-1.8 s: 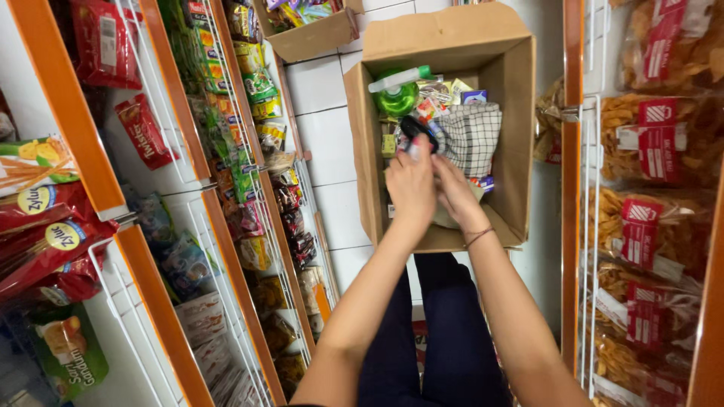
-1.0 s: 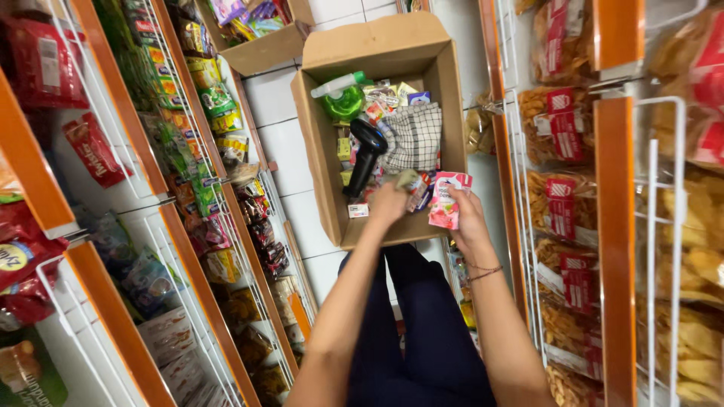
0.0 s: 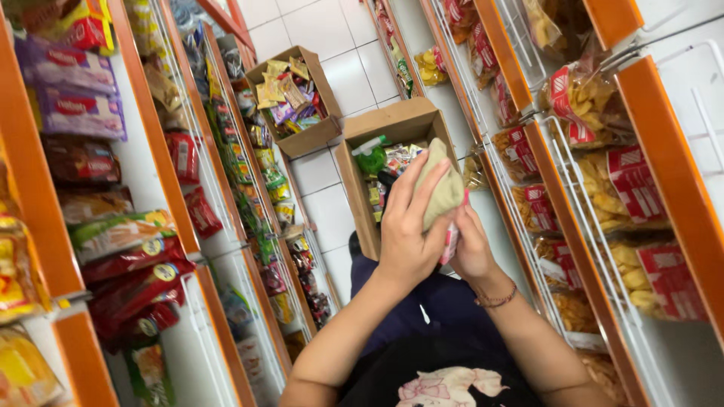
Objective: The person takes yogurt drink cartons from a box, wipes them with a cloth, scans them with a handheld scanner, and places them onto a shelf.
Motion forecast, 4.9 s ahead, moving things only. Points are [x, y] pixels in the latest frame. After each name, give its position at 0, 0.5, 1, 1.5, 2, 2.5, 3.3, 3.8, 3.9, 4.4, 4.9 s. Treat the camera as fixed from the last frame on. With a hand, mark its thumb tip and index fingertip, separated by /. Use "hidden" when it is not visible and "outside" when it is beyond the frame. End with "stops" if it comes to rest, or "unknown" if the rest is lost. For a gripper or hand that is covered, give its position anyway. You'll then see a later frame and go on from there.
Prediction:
pink yogurt drink carton: [451, 235] [468, 189] [465, 216] [464, 230] [468, 238] [540, 233] [493, 228] [480, 235] [481, 233] [494, 218] [517, 194]
olive green cloth: [440, 185] [401, 247] [422, 199] [392, 210] [461, 200] [457, 262] [440, 212] [434, 211] stops
white checkered cloth: [429, 176] [429, 176] [429, 176] [429, 176] [429, 176] [429, 176] [429, 176] [427, 170] [434, 167] [495, 187] [503, 235]
left hand: [451, 208]/[444, 159] [399, 267]/[417, 249] [419, 238]/[438, 200] [378, 239]/[407, 206] [451, 235]/[471, 190] [430, 280]/[462, 260] [444, 231]/[448, 207] [437, 193]/[435, 165] [438, 182]/[431, 159] [496, 233]/[496, 188] [477, 282]/[494, 258]
right hand: [458, 203]/[433, 180] [524, 181]/[485, 128] [451, 212]/[450, 191] [500, 242]/[484, 200] [422, 244]/[458, 207] [573, 254]/[557, 183] [503, 230]/[503, 213] [501, 230]/[480, 218] [500, 227]/[482, 214] [501, 221]/[486, 197] [540, 221]/[507, 183]

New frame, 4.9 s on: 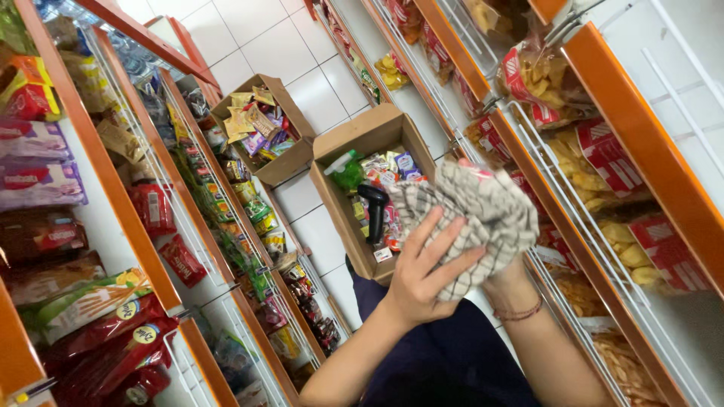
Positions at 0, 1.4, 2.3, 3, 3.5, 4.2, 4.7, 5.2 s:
pink yogurt drink carton: [480, 179] [483, 191] [444, 199] [432, 185] [431, 187] [437, 197] [439, 230] [498, 271]
white checkered cloth: [473, 224] [443, 213] [403, 187] stops
black handheld barcode scanner: [374, 206] [374, 206] [366, 204] [399, 232] [396, 242] [392, 236] [382, 206] [384, 219]
left hand: [458, 279]/[468, 251] [430, 223]/[425, 191] [394, 200]/[383, 183] [408, 256]/[395, 236] [406, 268]/[392, 247] [395, 262]/[386, 242] [397, 223]/[369, 204] [479, 294]/[490, 259]
right hand: [507, 202]/[468, 169] [450, 216]/[498, 164] [432, 216]/[450, 182] [424, 195]/[436, 166] [421, 200]/[437, 166] [433, 203]/[448, 181] [433, 233]/[453, 215] [492, 287]/[524, 258]

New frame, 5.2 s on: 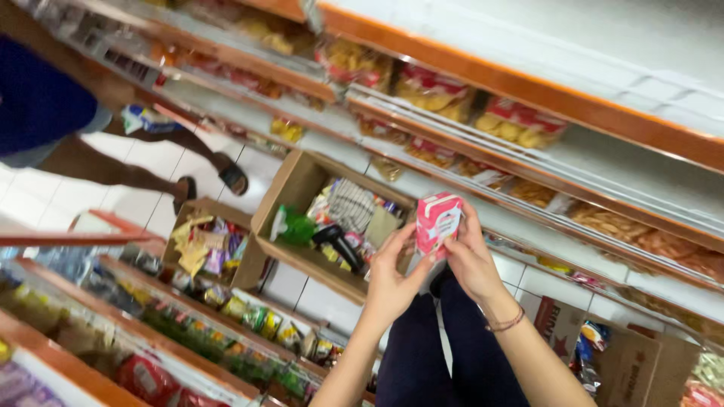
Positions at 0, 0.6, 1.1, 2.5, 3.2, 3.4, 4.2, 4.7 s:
pink yogurt drink carton: [438, 224] outside hidden hidden hidden hidden hidden hidden
left hand: [434, 255]/[421, 220] outside unknown
right hand: [445, 240]/[456, 197] [706, 258]/outside unknown

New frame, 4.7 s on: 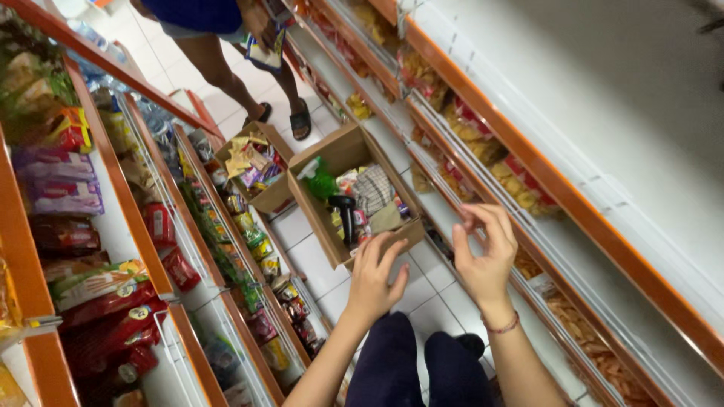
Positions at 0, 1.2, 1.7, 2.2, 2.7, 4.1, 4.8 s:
purple yogurt drink carton: hidden [401, 206] [402, 204] [403, 202] [389, 194] hidden hidden
left hand: [405, 266]/[402, 242] [388, 218]/[387, 214] [412, 228]/[410, 227] [409, 221]/[406, 212] [393, 204]/[394, 187] outside unknown
right hand: [457, 225]/[464, 206] [402, 222]/[402, 212] [409, 223]/[409, 215] [411, 220]/[411, 211] [396, 225]/[405, 208] unknown

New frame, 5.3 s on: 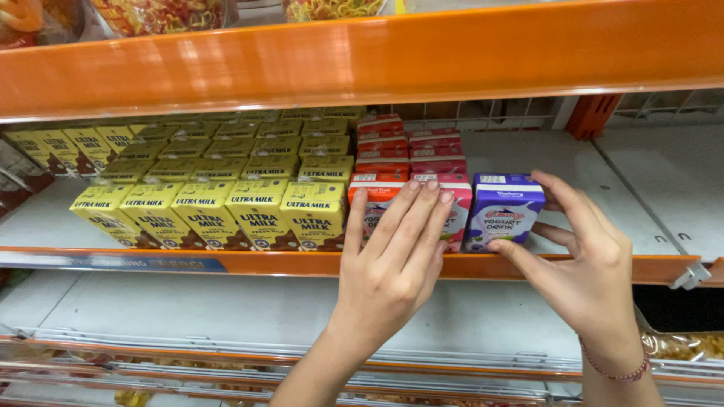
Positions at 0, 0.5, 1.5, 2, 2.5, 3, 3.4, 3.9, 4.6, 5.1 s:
left hand: [435, 242]/[444, 195] [436, 240]/[447, 195] outside outside outside outside outside outside outside outside
right hand: [495, 240]/[532, 170] [502, 236]/[529, 183] outside outside outside outside outside outside outside outside

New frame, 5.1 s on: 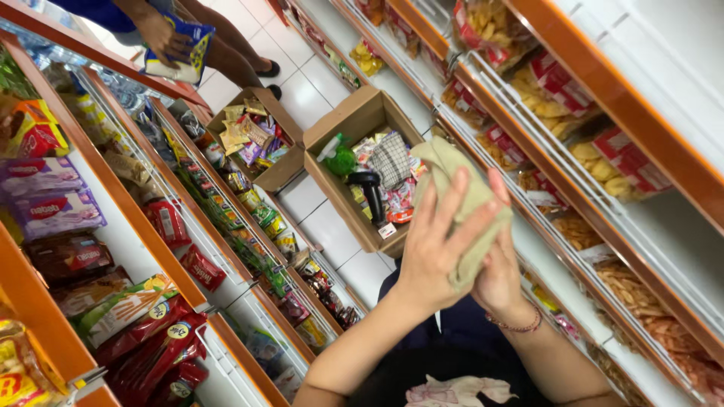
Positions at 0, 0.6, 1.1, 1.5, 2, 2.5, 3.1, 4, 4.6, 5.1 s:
orange yogurt drink carton: [472, 192] [591, 189] [610, 166] [526, 211] [517, 192] [490, 146] [456, 164] [437, 157] [418, 150] [431, 144]
olive green cloth: [462, 207] [480, 214] [527, 227] [517, 151] [492, 165] [431, 200] [416, 201] [391, 172] hidden hidden
white checkered cloth: [389, 159] [389, 159] [389, 159] [389, 159] [389, 159] [389, 159] [389, 159] [431, 160] [436, 185] [429, 185]
left hand: [494, 248]/[493, 204] [464, 236]/[468, 182] [536, 270]/[545, 240] [519, 209]/[489, 143] [483, 204]/[494, 160] [440, 207]/[432, 190] [438, 210]/[423, 196] [447, 197]/[426, 153] [442, 222]/[432, 195] [429, 221]/[425, 192]
right hand: [489, 230]/[497, 170] [618, 189]/[555, 154] [634, 166]/[600, 122] [536, 183]/[499, 159] [517, 201]/[493, 152] [512, 151]/[475, 132] [461, 175]/[466, 155] [446, 177]/[434, 159] [444, 152]/[418, 136] [439, 153]/[422, 140]

